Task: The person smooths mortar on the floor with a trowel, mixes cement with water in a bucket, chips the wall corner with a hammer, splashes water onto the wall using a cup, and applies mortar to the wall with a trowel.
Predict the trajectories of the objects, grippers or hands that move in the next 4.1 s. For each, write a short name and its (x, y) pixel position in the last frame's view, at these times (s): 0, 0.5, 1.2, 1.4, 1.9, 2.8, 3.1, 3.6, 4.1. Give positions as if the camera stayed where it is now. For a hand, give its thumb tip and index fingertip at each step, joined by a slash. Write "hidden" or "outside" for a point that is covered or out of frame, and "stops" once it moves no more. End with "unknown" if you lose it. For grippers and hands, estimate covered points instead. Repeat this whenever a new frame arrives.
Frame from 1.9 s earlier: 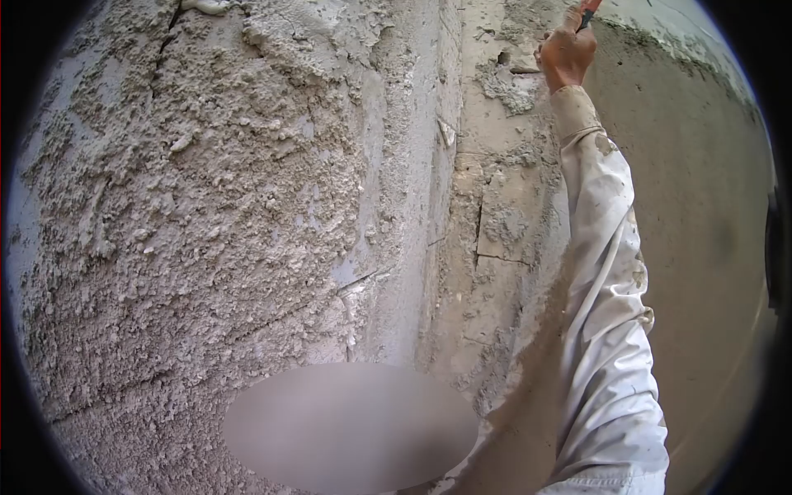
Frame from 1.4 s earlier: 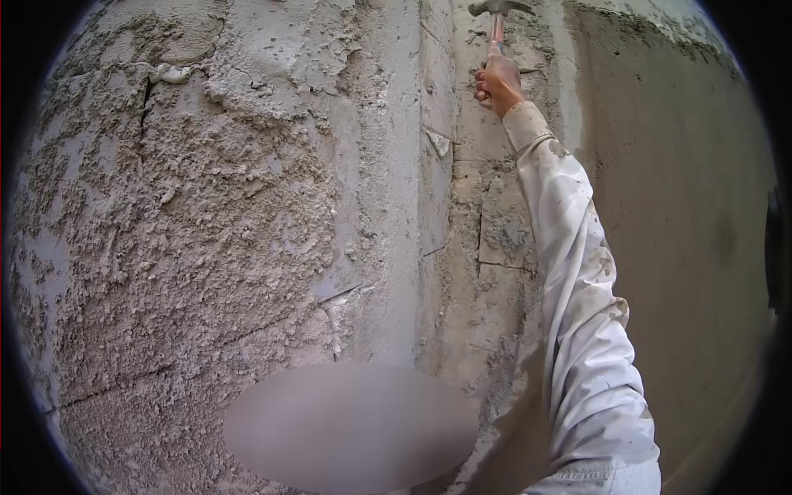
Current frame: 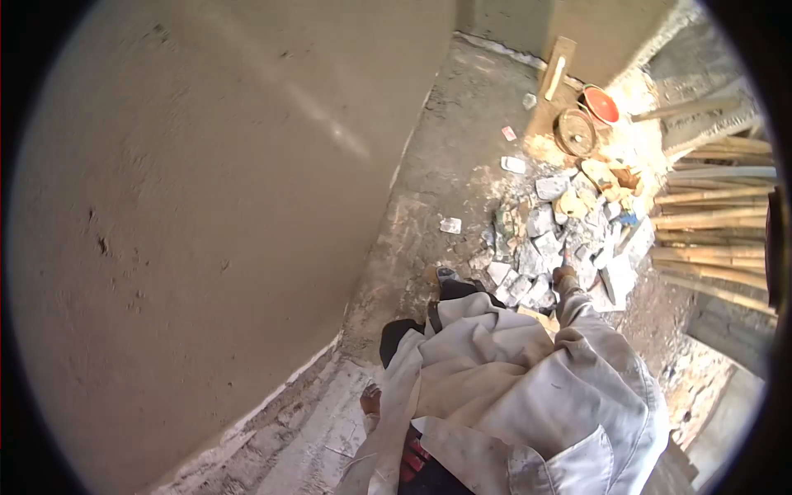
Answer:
claw hammer: (564, 257) (515, 265) (611, 171) (645, 160) hidden hidden hidden hidden hidden
clear plastic cup with red label: hidden hidden hidden (594, 110) (594, 110) (601, 74) (548, 40) (411, 101) (328, 283)
left hand: (374, 384)/(375, 381) (368, 256)/(370, 250) (428, 55)/(430, 52) (446, 71)/(447, 70) (538, 77)/(531, 80) (528, 118)/(517, 119) (533, 198)/(527, 197) (539, 262)/(535, 265) (537, 256)/(537, 258)
right hand: (554, 272)/(561, 270) (516, 270)/(522, 276) (607, 170)/(605, 181) (643, 161)/(642, 170) (618, 125)/(620, 119) (605, 77)/(604, 76) (559, 44)/(557, 42) (426, 93)/(422, 93) (332, 267)/(328, 269)

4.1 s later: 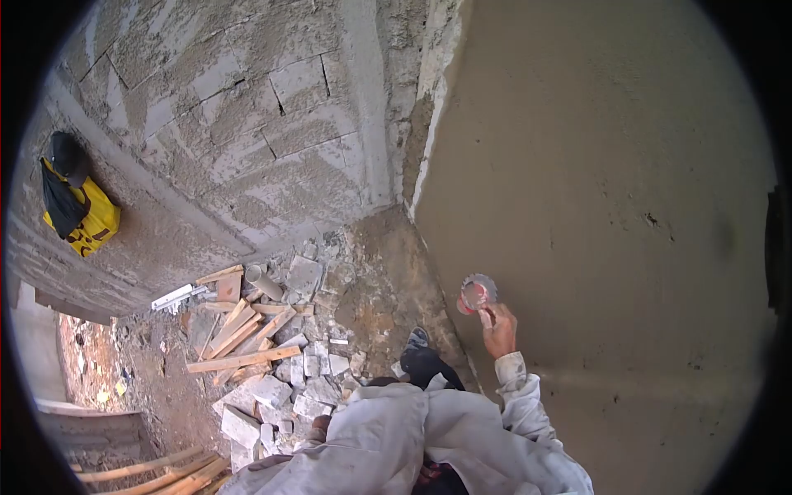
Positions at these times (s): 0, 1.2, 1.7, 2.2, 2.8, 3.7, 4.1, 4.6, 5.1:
clear plastic cup with red label: (476, 295) (361, 62) outside outside outside (386, 408) (399, 409) (390, 484) outside
left hand: (335, 410)/(331, 408) (268, 282)/(270, 283) (289, 248)/(290, 246) (333, 174)/(335, 172) (356, 138)/(360, 137) (351, 246)/(352, 246) (414, 301)/(414, 302) (510, 371)/(508, 371) (485, 431)/(480, 430)
right hand: (485, 312)/(486, 307) (388, 53)/(392, 58) outside/(415, 0) outside outside (396, 401)/(398, 414) (401, 422)/(402, 424) outside outside

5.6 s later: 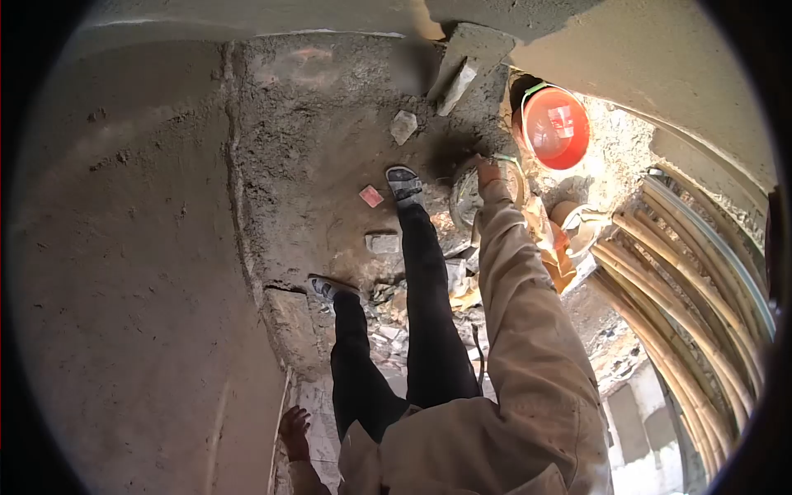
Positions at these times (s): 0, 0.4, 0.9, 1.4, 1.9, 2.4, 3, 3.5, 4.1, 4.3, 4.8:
mortar bucket with green handle grip: (480, 194) (484, 190) (370, 269) (277, 371) (300, 400) (324, 386) (329, 368) stops
wooden-handled steel trowel: (480, 221) (478, 220) (420, 288) (285, 364) (294, 390) (323, 382) (326, 366) (310, 379) (332, 375) (318, 377) (334, 377)
left hand: (297, 417)/(298, 409) (342, 450)/(339, 442) (392, 436)/(391, 430) (423, 445)/(421, 442) (443, 438)/(445, 433) (403, 466)/(407, 461) (381, 436)/(383, 431) (347, 408)/(344, 407) (373, 409)/(372, 405) (397, 415)/(397, 410) (402, 412)/(402, 407)
right hand: (476, 155)/(489, 154) (514, 202)/(505, 210) (402, 248)/(415, 268) (266, 362)/(272, 363) (293, 404)/(295, 401) (325, 392)/(323, 385) (330, 370)/(321, 367) (316, 383)/(312, 379) (329, 380)/(326, 375) (322, 381)/(318, 377) (332, 382)/(327, 378)

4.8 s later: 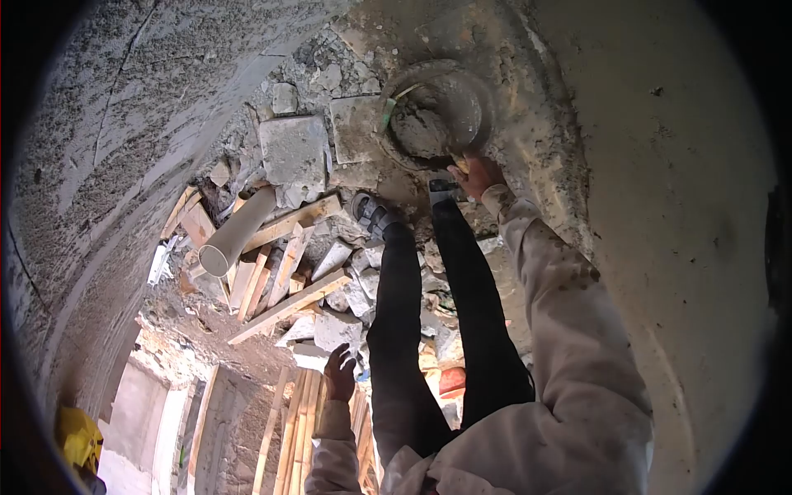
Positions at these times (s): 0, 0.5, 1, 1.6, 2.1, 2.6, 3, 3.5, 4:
wooden-handled steel trowel: (434, 141) (544, 245) hidden hidden (503, 143) (446, 136) hidden hidden hidden
left hand: (351, 362)/(345, 345) (305, 408)/(295, 391) (265, 412)/(254, 396) (340, 433)/(331, 421) (338, 433)/(327, 415) (333, 422)/(328, 408) (279, 441)/(269, 426) (269, 425)/(262, 415) (307, 433)/(304, 423)
right hand: (450, 164)/(462, 155) (567, 321)/(606, 252) unknown

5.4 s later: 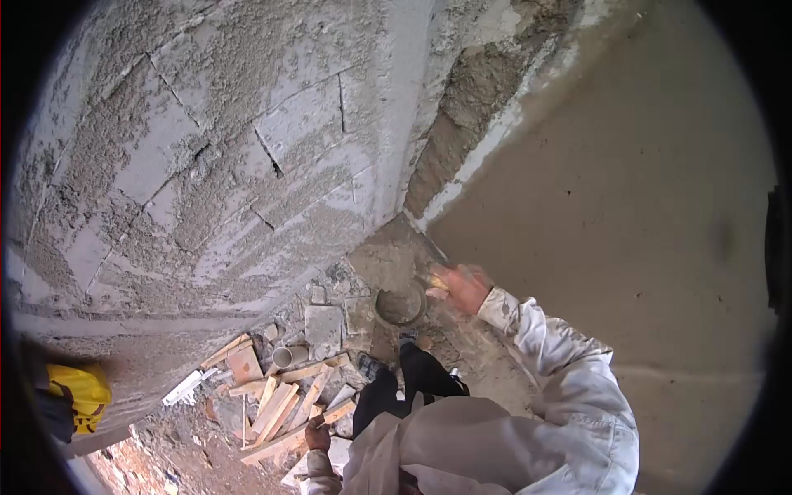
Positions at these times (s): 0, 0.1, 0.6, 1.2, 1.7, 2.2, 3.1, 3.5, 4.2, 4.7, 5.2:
wooden-handled steel trowel: (401, 272) (392, 269) (424, 131) (441, 270) (397, 305) (403, 296) (487, 42) (499, 173) (396, 314) (408, 283) (371, 286)
left hand: (327, 425)/(322, 417) (324, 418)/(321, 411) (324, 423)/(322, 420) (332, 431)/(328, 426) (369, 457)/(366, 456) (340, 438)/(336, 431) (332, 415)/(329, 410) (331, 431)/(331, 427) (366, 454)/(361, 453) (341, 440)/(336, 433) (317, 403)/(316, 398)
right hand: (431, 295)/(434, 273) (432, 292)/(430, 266) (493, 135)/(501, 159) (454, 290)/(455, 282) (399, 312)/(402, 309) (414, 310)/(419, 301) (537, 54)/(547, 72) (518, 198)/(519, 204) (403, 321)/(404, 313) (422, 298)/(426, 285) (507, 337)/(517, 249)

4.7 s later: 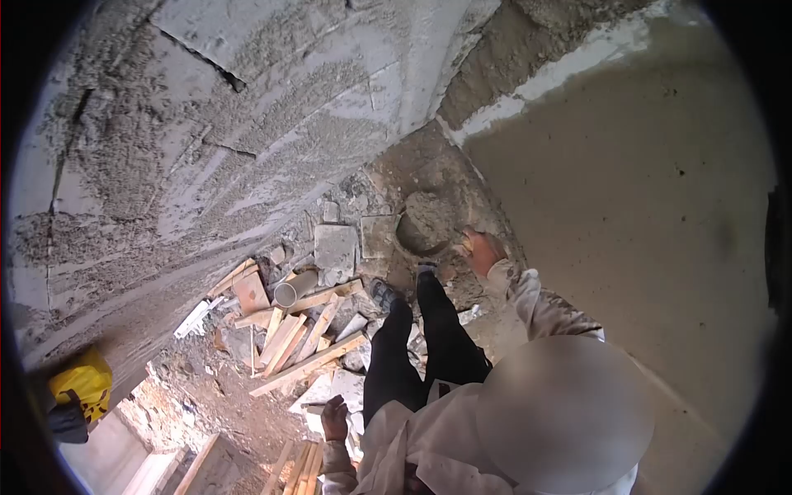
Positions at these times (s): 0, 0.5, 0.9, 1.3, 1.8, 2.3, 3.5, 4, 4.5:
wooden-handled steel trowel: (441, 226) hidden hidden (530, 158) (440, 227) (427, 235) hidden (494, 197) (432, 222)
left hand: (345, 408)/(340, 397) (320, 363)/(319, 356) (336, 371)/(335, 368) (327, 401)/(326, 394) (367, 409)/(364, 403) (350, 400)/(345, 392) (335, 353)/(330, 345) (336, 384)/(331, 374) (377, 422)/(373, 419)

